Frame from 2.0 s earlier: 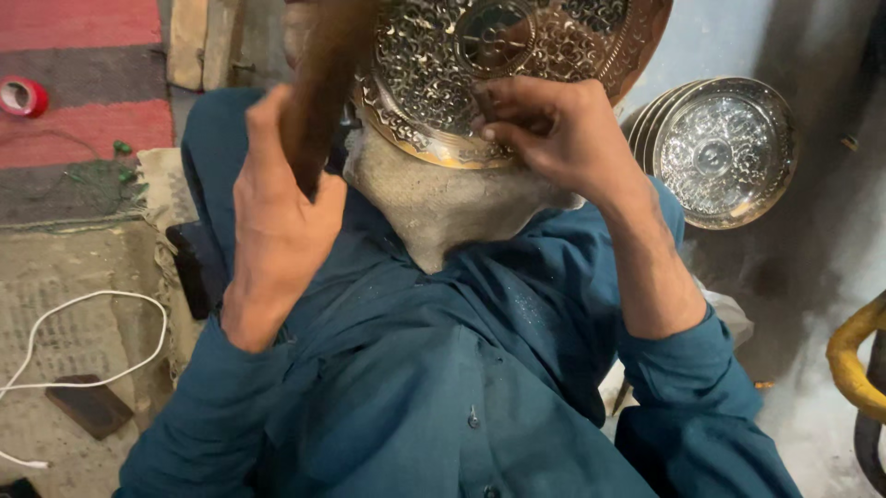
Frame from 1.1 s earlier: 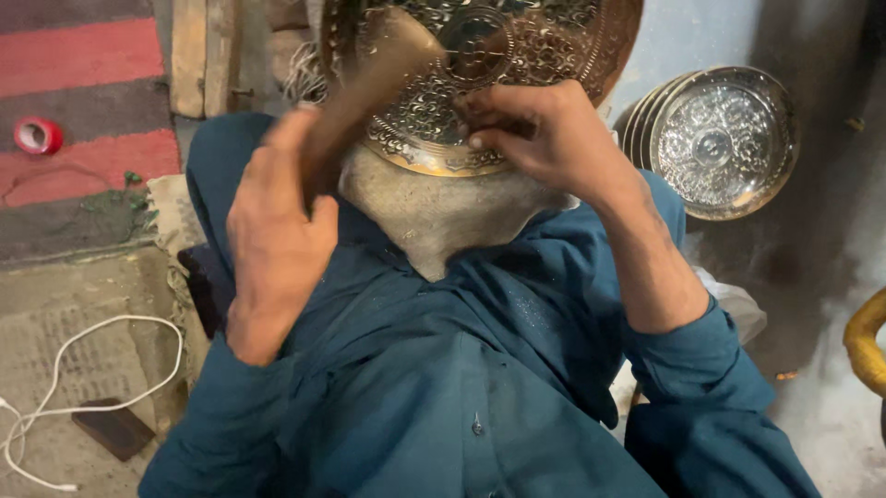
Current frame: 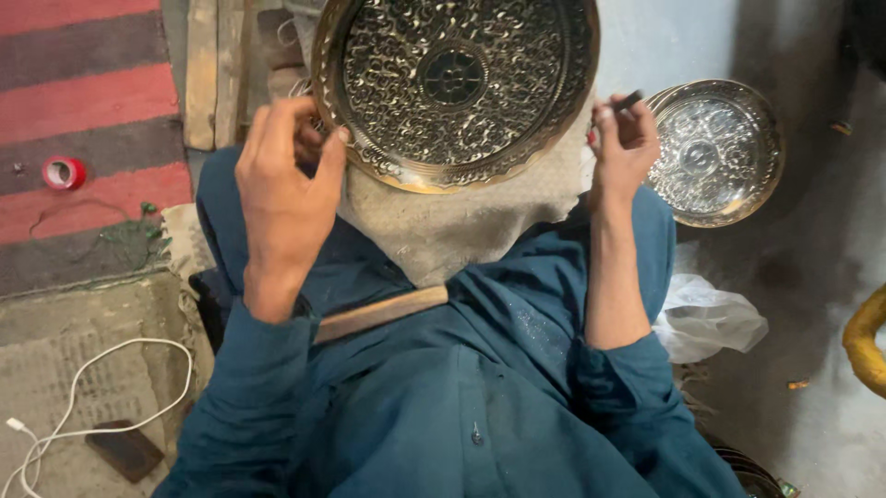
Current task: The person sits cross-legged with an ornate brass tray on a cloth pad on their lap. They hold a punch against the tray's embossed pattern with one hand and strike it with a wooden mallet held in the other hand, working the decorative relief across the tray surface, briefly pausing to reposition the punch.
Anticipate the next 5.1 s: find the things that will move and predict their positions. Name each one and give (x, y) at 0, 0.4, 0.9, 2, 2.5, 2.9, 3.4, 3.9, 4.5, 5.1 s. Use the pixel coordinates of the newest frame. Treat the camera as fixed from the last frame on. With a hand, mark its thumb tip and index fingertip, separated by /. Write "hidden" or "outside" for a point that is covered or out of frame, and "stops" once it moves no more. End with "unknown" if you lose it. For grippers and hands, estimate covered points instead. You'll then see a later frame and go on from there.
wooden mallet stick: (357, 318) (357, 318) (365, 329) (326, 211) (302, 164) (297, 156) (282, 161) (306, 125) (304, 146) (313, 140)
small dark metal punch: (617, 109) (604, 104) (697, 103) (427, 158) (427, 149) (425, 148) (425, 147) (426, 140) (434, 134) (440, 136)
large ornate brass tray: (451, 75) (459, 73) (468, 81) stops
left hand: (338, 137)/(319, 114) (327, 40)/(317, 2) (367, 350)/(359, 315) (316, 262)/(298, 203) (290, 218)/(283, 129) (273, 205)/(287, 116) (266, 188)/(290, 104) (277, 186)/(289, 86) (274, 184)/(287, 97) (311, 207)/(286, 116)
right hand: (606, 91)/(620, 78) (584, 95)/(598, 66) (679, 100)/(704, 91) (425, 170)/(422, 131) (422, 165)/(423, 122) (422, 162)/(422, 122) (425, 161)/(421, 120) (429, 158)/(423, 120) (433, 153)/(428, 113) (440, 154)/(438, 114)

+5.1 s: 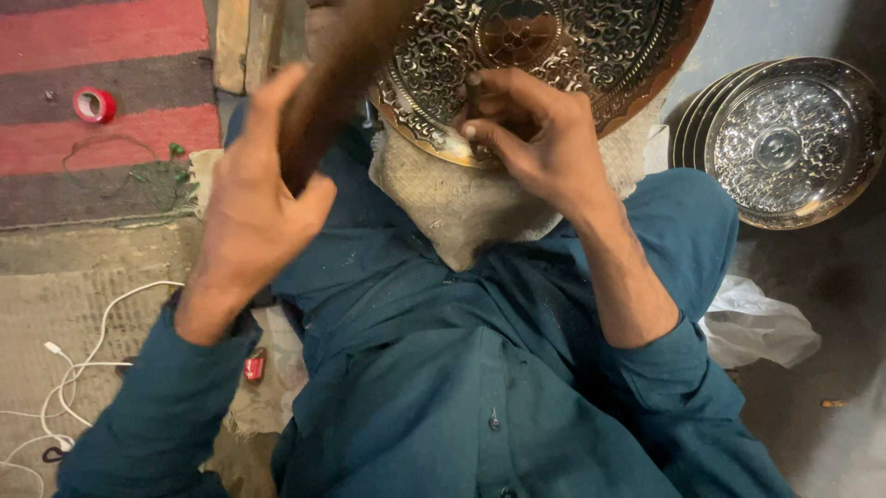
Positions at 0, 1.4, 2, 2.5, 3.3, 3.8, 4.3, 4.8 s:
wooden mallet stick: (321, 104) (314, 88) (345, 119) (332, 102) (348, 122) (326, 124) (375, 150) (361, 133)
small dark metal punch: (472, 105) (468, 107) (467, 114) (460, 115) (455, 120) (473, 119) (487, 115) (491, 115)
left hand: (322, 174)/(298, 69) (308, 154)/(304, 58) (312, 172)/(316, 84) (320, 177)/(318, 95) (313, 180)/(314, 96) (310, 187)/(297, 104) (362, 211)/(348, 137) (329, 188)/(329, 113)
right hand: (470, 125)/(473, 79) (471, 127)/(467, 84) (470, 132)/(466, 88) (470, 137)/(462, 94) (465, 141)/(453, 96) (481, 136)/(468, 95) (489, 137)/(490, 92) (492, 137)/(491, 96)

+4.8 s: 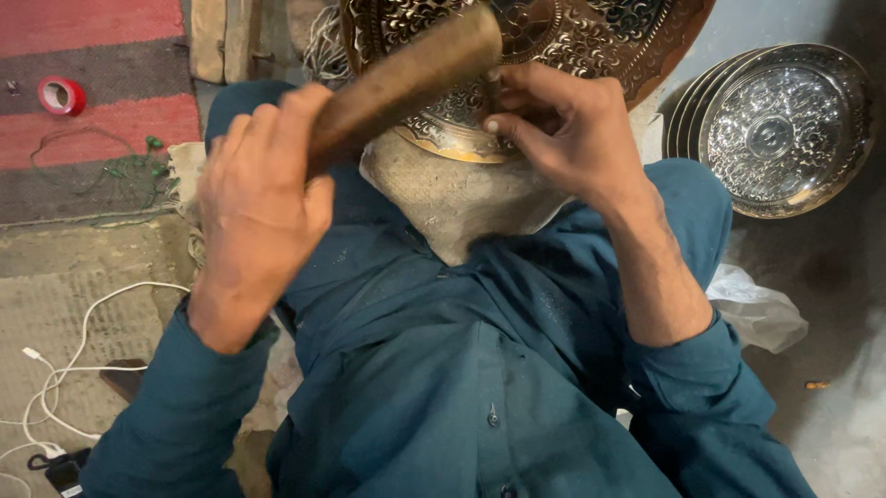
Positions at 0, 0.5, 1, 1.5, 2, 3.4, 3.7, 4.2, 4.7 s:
wooden mallet stick: (353, 118) (322, 80) (341, 101) (367, 106) (361, 116) (361, 91) (369, 135) (363, 142) (337, 196)
small dark metal punch: (491, 98) (495, 95) (501, 92) (501, 94) (502, 95) (496, 101) (497, 105) (493, 111) (592, 72)
left hand: (320, 178)/(318, 96) (314, 156)/(317, 66) (316, 173)/(302, 85) (343, 164)/(329, 68) (327, 160)/(332, 72) (341, 168)/(331, 85) (331, 180)/(335, 90) (322, 189)/(327, 100) (331, 253)/(326, 192)
right hand: (493, 122)/(492, 77) (497, 119)/(495, 72) (502, 116)/(501, 72) (503, 121)/(501, 81) (501, 122)/(502, 76) (504, 125)/(495, 85) (502, 128)/(492, 85) (499, 134)/(488, 91) (585, 84)/(587, 57)

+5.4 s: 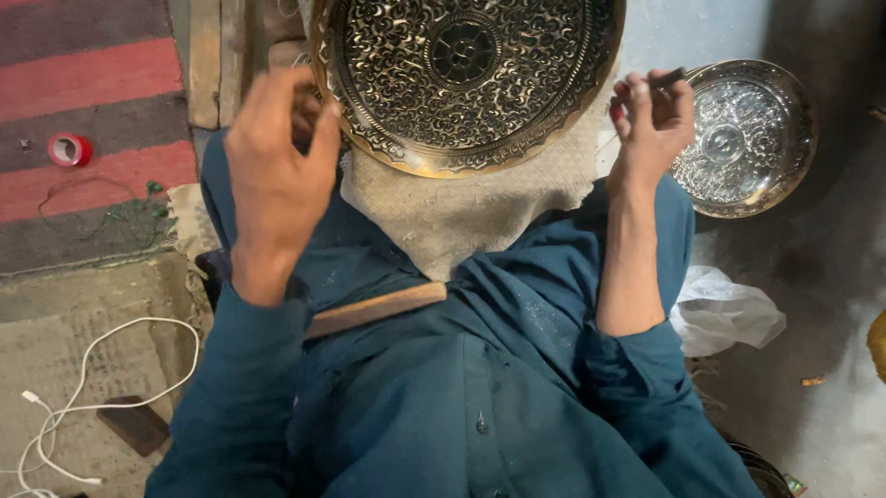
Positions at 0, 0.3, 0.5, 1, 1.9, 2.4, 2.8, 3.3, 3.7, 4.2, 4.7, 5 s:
wooden mallet stick: (353, 314) (353, 314) (353, 314) (347, 313) (319, 147) (311, 133) (314, 122) (305, 128) (318, 134) (312, 134) (313, 142) (303, 115)
small dark metal punch: (655, 84) (637, 84) (662, 83) (506, 116) (444, 125) stops
left hand: (334, 102)/(312, 79) (314, 52)/(310, 22) (314, 143)/(308, 120) (360, 331)/(354, 296) (297, 207)/(296, 126) (282, 178)/(305, 87) (288, 173)/(307, 81) (274, 163)/(295, 82) (280, 169)/(307, 93) (277, 177)/(300, 96) (279, 196)/(293, 110) (299, 181)/(277, 97)
right hand: (644, 66)/(659, 56) (619, 70)/(642, 51) (654, 64)/(674, 51) (498, 135)/(501, 102) (444, 135)/(445, 94) stops

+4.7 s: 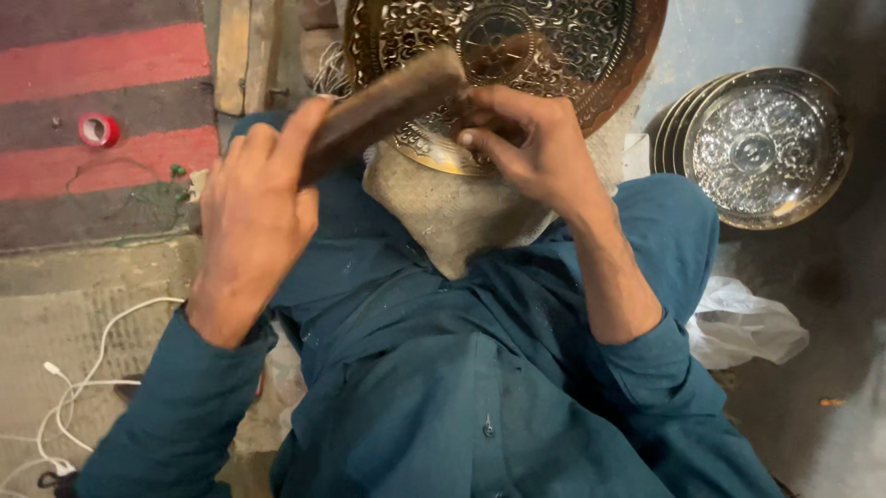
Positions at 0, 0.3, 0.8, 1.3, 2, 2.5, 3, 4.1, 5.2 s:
wooden mallet stick: (336, 136) (329, 109) (338, 117) (331, 93) (329, 147) (338, 124) (345, 132) (347, 137) (316, 119)
left hand: (297, 189)/(316, 101) (319, 175)/(301, 88) (299, 167)/(320, 76) (307, 172)/(326, 80) (343, 210)/(323, 151) (330, 187)/(304, 109) (314, 189)/(316, 103) (310, 184)/(319, 102) (323, 190)/(286, 107)

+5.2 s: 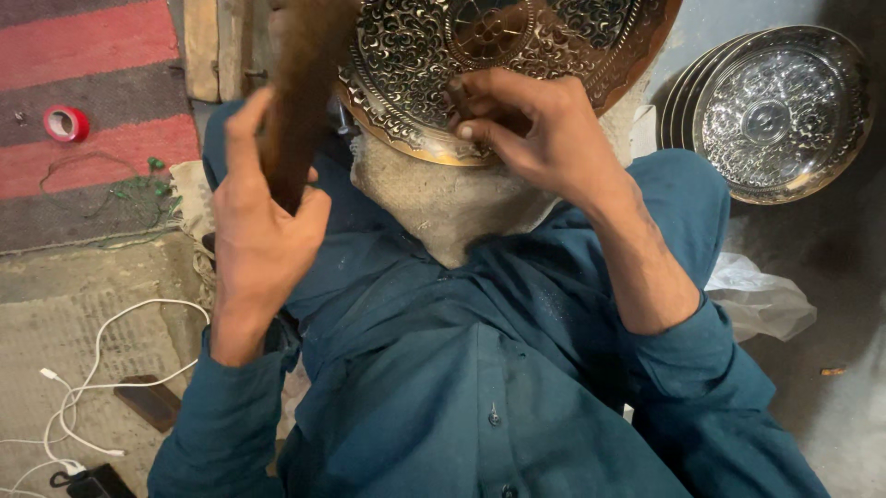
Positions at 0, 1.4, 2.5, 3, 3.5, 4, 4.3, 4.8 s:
wooden mallet stick: (298, 111) (332, 120) (342, 116) (348, 137) (328, 130) (354, 134) (344, 120) (353, 131)
small dark metal punch: (458, 107) (465, 108) (462, 107) (470, 105) stops
left hand: (310, 187)/(264, 100) (342, 193)/(302, 107) (334, 191)/(315, 102) (313, 187)/(317, 100) (334, 196)/(302, 123) (347, 199)/(321, 132) (336, 192)/(303, 115) (329, 196)/(317, 125)
right hand: (467, 128)/(460, 82) (472, 132)/(466, 86) (474, 131)/(463, 90) (475, 132)/(464, 85) (487, 127)/(479, 85) stops

